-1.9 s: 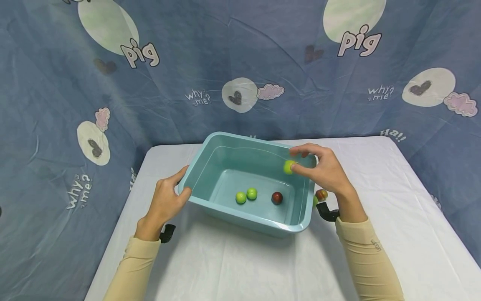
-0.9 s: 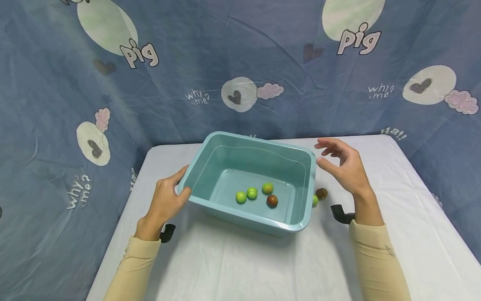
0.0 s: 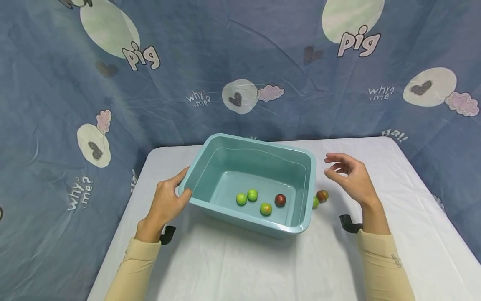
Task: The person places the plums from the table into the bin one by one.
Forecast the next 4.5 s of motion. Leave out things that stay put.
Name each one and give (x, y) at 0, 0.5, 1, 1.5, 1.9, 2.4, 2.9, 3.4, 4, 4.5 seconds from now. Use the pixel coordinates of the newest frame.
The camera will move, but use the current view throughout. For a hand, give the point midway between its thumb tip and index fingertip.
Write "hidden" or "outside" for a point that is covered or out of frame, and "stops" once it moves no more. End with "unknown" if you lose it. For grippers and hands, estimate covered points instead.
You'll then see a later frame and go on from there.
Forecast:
red and yellow plum: (322, 196) (322, 196) (322, 196) (322, 196) (322, 196) (323, 196) (322, 196) (322, 196) (325, 189) (326, 175)
right hand: (317, 163) (318, 167) (317, 174) (315, 181) (313, 190) (314, 196) (313, 198) (312, 198) (314, 190) (315, 175)

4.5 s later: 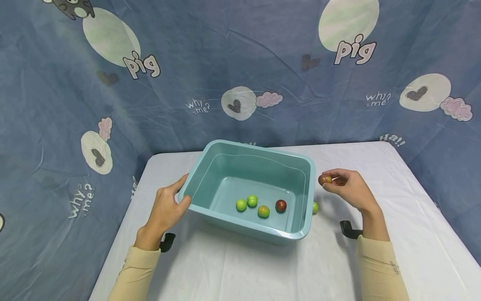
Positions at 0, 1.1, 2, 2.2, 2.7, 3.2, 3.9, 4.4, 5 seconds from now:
red and yellow plum: (325, 180) (318, 166) (305, 161) (300, 160) (291, 162) (283, 173) (291, 206) stops
right hand: (314, 180) (308, 166) (297, 162) (293, 162) (283, 163) (280, 164) (291, 161) (303, 160) (315, 167)

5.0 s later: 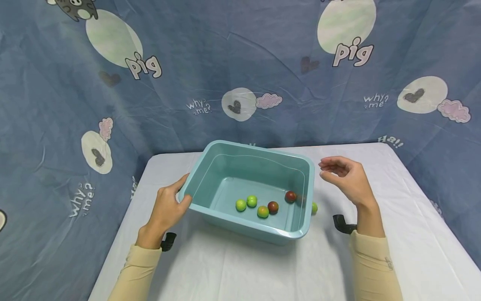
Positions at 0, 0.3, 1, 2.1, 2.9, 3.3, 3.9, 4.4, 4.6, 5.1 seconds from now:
bright green plum: (314, 208) (314, 208) (314, 208) (314, 208) (314, 209) (314, 208) (316, 204) (319, 191) (322, 185) (322, 176)
right hand: (313, 167) (313, 172) (307, 182) (303, 194) (302, 200) (301, 206) (303, 205) (307, 191) (309, 184) (311, 174)

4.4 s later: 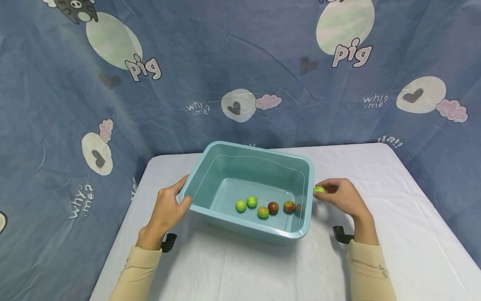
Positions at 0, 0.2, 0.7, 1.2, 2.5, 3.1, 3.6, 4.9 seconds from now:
bright green plum: (319, 191) (321, 186) (322, 176) (320, 169) (296, 169) (290, 180) (220, 202) (220, 202)
right hand: (307, 191) (309, 185) (310, 174) (308, 167) (287, 169) (284, 169) (287, 168) (308, 172)

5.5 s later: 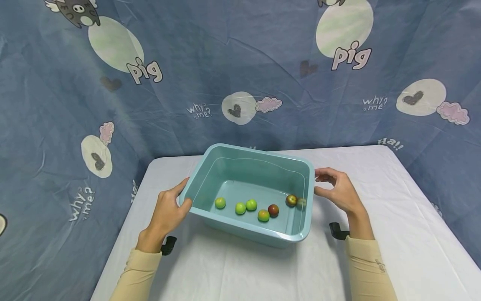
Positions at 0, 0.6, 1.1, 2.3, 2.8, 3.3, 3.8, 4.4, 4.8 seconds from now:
dark red plum: hidden hidden hidden hidden hidden hidden hidden (320, 180) (325, 172)
right hand: (304, 180) (301, 185) (299, 191) (296, 199) (295, 202) (296, 201) (301, 193) (308, 181) (315, 171)

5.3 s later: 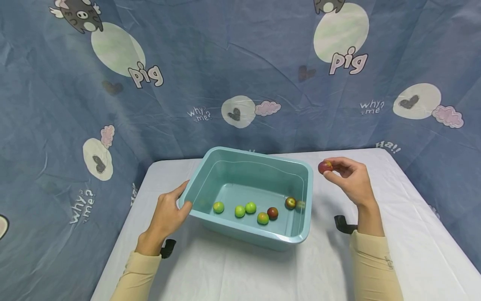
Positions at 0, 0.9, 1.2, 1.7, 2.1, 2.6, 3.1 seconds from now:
dark red plum: (325, 167) (314, 161) (306, 161) (294, 165) (290, 166) (275, 201) (275, 201)
right hand: (316, 167) (306, 162) (299, 162) (288, 165) stops

